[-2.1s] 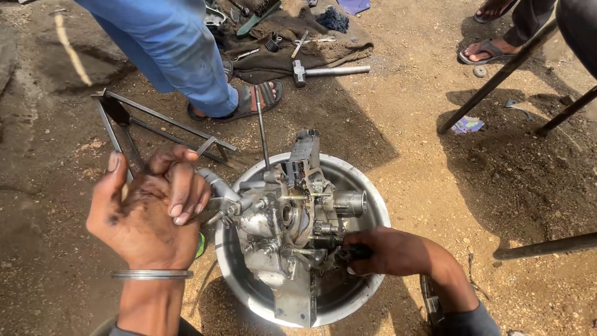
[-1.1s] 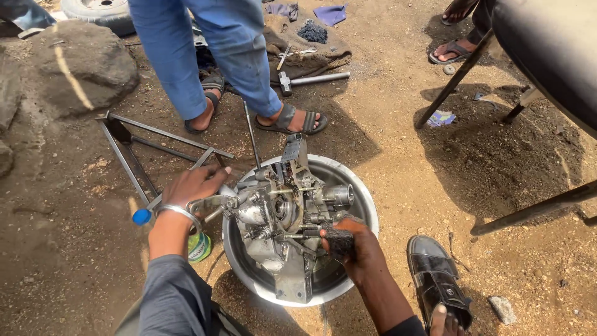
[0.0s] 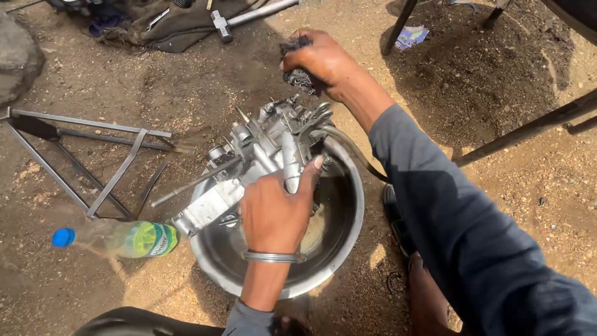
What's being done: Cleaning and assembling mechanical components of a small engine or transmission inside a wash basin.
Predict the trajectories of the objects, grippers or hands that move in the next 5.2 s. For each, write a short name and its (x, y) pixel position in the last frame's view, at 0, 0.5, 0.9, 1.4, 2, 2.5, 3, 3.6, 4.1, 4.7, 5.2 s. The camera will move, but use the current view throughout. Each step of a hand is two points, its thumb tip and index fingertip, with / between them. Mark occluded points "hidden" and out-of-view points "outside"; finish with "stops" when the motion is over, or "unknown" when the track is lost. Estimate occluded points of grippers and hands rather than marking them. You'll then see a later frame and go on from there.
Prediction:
silver engine casing with hose: (261, 163) (270, 124) (269, 165) (286, 172) (305, 173) (305, 169) (295, 182) (243, 198) (240, 206) (244, 205) (247, 202)
dark scrubbing rag: (300, 70) (312, 182) hidden hidden hidden (370, 186) (354, 154) (274, 197) (305, 229) (272, 266) (239, 304)
left hand: (316, 159)/(291, 193) (317, 99)/(294, 129) (336, 188)/(321, 192) (294, 237)/(274, 209) (304, 218)/(299, 151) (299, 194)/(253, 147) (278, 204)/(251, 170) (205, 191)/(216, 192) (215, 207)/(169, 135) (220, 205)/(174, 131) (226, 202)/(172, 129)
right hand: (286, 72)/(289, 58) (314, 192)/(314, 183) (415, 264)/(404, 257) (355, 209)/(350, 201) (331, 205)/(334, 196) (377, 172)/(348, 181) (364, 156)/(340, 168) (280, 199)/(280, 177) (320, 243)/(294, 236) (298, 281)/(251, 278) (262, 317)/(234, 315)

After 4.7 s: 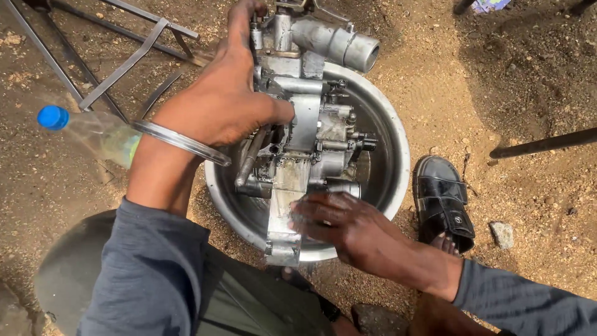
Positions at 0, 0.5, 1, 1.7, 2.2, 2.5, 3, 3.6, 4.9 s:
silver engine casing with hose: (298, 131) (300, 128) (303, 137) (293, 133) (302, 133) (303, 140) (296, 138) (295, 141) (288, 103)
dark scrubbing rag: (309, 210) (273, 242) (300, 242) (304, 193) (307, 146) (309, 111) (311, 76) hidden hidden
left hand: (285, 117)/outside (292, 116)/outside (310, 103)/outside (292, 121)/(240, 1) (287, 124)/(246, 6) (290, 122)/(250, 4) (290, 127)/(249, 21) (218, 34)/(221, 40) (258, 103)/(238, 65)
right hand: (340, 230)/(291, 216) (298, 261)/(267, 253) (336, 238)/(314, 240) (328, 215)/(291, 202) (321, 166)/(304, 140) (314, 153)/(301, 128) (316, 126)/(297, 79) (327, 127)/(289, 65) (321, 110)/(304, 74)

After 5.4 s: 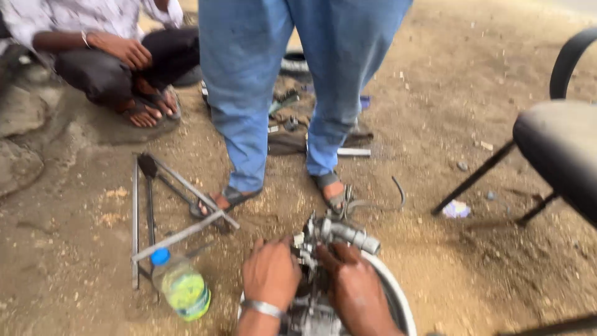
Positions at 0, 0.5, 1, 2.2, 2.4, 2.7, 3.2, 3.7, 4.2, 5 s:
silver engine casing with hose: (312, 280) (321, 302) (325, 293) (347, 273) (342, 270) (344, 268) (336, 280) (336, 269) (325, 272) (332, 278)
dark scrubbing rag: hidden hidden (361, 225) (329, 253) (334, 268) (333, 267) (332, 265) (349, 263) (387, 277) (414, 306)
left hand: (290, 262)/(286, 242) (292, 261)/(286, 238) (297, 257)/(287, 228) (316, 280)/(306, 204) (300, 282)/(297, 219) (307, 272)/(312, 239) (300, 279)/(293, 208) (301, 266)/(302, 208) (289, 284)/(281, 207) (294, 290)/(289, 209)
right hand: (339, 286)/(322, 251) (353, 256)/(343, 226) (357, 224)/(362, 215) (332, 258)/(332, 252) (349, 285)/(332, 274) (368, 258)/(350, 237) (333, 268)/(326, 260) (345, 264)/(340, 253) (398, 261)/(382, 253) (384, 292)/(383, 304)

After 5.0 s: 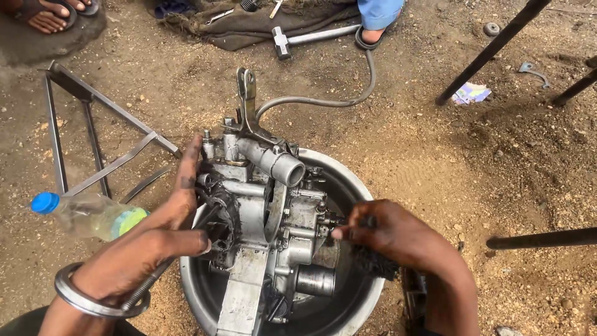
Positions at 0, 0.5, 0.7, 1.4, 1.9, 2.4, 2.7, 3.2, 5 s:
silver engine casing with hose: (259, 229) (263, 226) (260, 228) (242, 230) (236, 231) (234, 226) (241, 217) (255, 214) (259, 222)
dark scrubbing rag: (371, 252) (317, 180) (307, 205) (291, 247) (309, 325) (340, 230) (256, 275) hidden hidden
left hand: (198, 252)/(197, 147) (207, 246)/(206, 144) (202, 245)/(199, 144) (206, 236)/(189, 142) (210, 223)/(191, 141) (207, 221)/(188, 141) (218, 224)/(200, 144) (226, 242)/(240, 233) (230, 232)/(241, 208)
right hand: (330, 240)/(337, 247) (305, 203)/(303, 185) (309, 212)/(306, 199) (318, 262)/(289, 241) (303, 325)/(321, 272) (328, 249)/(337, 219) (280, 268)/(278, 254) (293, 270)/(293, 256) (336, 259)/(333, 256)

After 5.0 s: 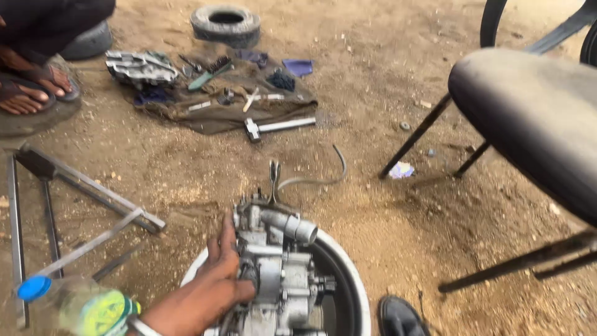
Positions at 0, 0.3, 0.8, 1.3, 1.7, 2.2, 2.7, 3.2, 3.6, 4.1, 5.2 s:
silver engine casing with hose: (271, 282) (261, 285) (249, 284) (243, 281) (242, 260) (247, 292) (230, 301) (242, 295) (237, 300) (246, 304) (243, 307)
dark scrubbing rag: hidden (336, 279) (334, 268) (330, 278) (327, 284) (324, 291) (290, 328) outside outside outside outside
left hand: (246, 295)/(250, 270) (232, 283)/(209, 205) (173, 300)/(174, 213) (137, 317)/(139, 237) (147, 279)/(139, 223) (158, 307)/(156, 238) (151, 308)/(148, 227) (159, 303)/(150, 223) (163, 307)/(159, 232) (180, 321)/(162, 239) (178, 325)/(158, 250)
right hand: (314, 321)/(310, 318) (353, 290)/(338, 282) (338, 273)/(335, 259) (322, 301)/(314, 290) (310, 284)/(309, 286) (339, 316)/(339, 313) outside/(290, 335) outside outside outside/(281, 325) outside/(257, 335)

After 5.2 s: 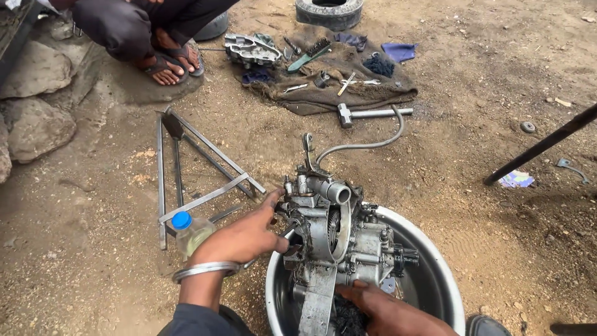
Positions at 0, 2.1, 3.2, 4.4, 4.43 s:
silver engine casing with hose: (336, 250) (325, 232) (315, 241) (317, 236) (317, 236)
dark scrubbing rag: (349, 315) (393, 222) (391, 233) (398, 238) (392, 238)
left hand: (285, 248)/(271, 190) (241, 238)/(246, 193) (252, 233)/(239, 184) (260, 226)/(247, 177) (261, 226)/(248, 177)
right hand: (367, 323)/(340, 287) (406, 233)/(407, 210) (406, 233)/(390, 218) (388, 231)/(396, 227) (383, 233)/(391, 228)

